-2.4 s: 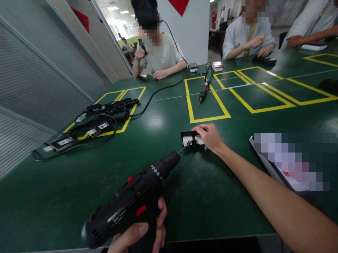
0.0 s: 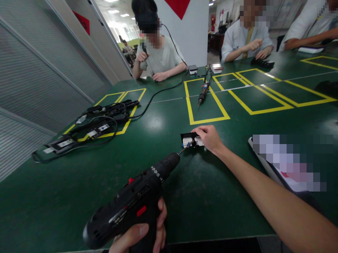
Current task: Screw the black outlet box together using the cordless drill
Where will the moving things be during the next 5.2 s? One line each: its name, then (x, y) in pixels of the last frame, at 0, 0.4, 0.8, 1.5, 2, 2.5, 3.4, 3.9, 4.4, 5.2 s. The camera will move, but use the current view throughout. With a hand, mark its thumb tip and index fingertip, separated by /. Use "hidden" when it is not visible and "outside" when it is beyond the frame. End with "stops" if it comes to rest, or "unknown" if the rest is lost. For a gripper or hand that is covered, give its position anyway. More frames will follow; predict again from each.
black cordless drill: (135, 202) (135, 202) (135, 202) (135, 202) (135, 202) (134, 202) (140, 193) stops
black outlet box: (192, 140) (192, 140) (192, 140) (192, 140) (192, 140) (192, 140) (196, 134) stops
right hand: (193, 129)/(193, 133) (193, 129)/(193, 133) (193, 129)/(193, 133) (193, 129)/(193, 133) (193, 129)/(193, 133) (193, 129)/(193, 133) (197, 124)/(197, 126) stops

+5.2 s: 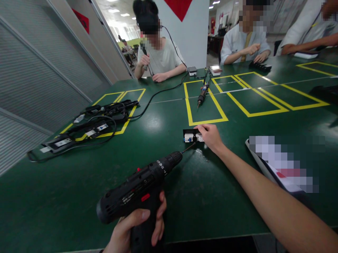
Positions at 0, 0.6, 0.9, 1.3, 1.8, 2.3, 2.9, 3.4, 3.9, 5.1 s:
right hand: (196, 125)/(195, 129) (195, 125)/(195, 129) (196, 125)/(195, 129) (196, 125)/(195, 129) (195, 125)/(195, 129) (195, 125)/(195, 129) (195, 127)/(194, 130) (189, 133)/(191, 131) (189, 138)/(191, 130) (189, 138)/(190, 131)

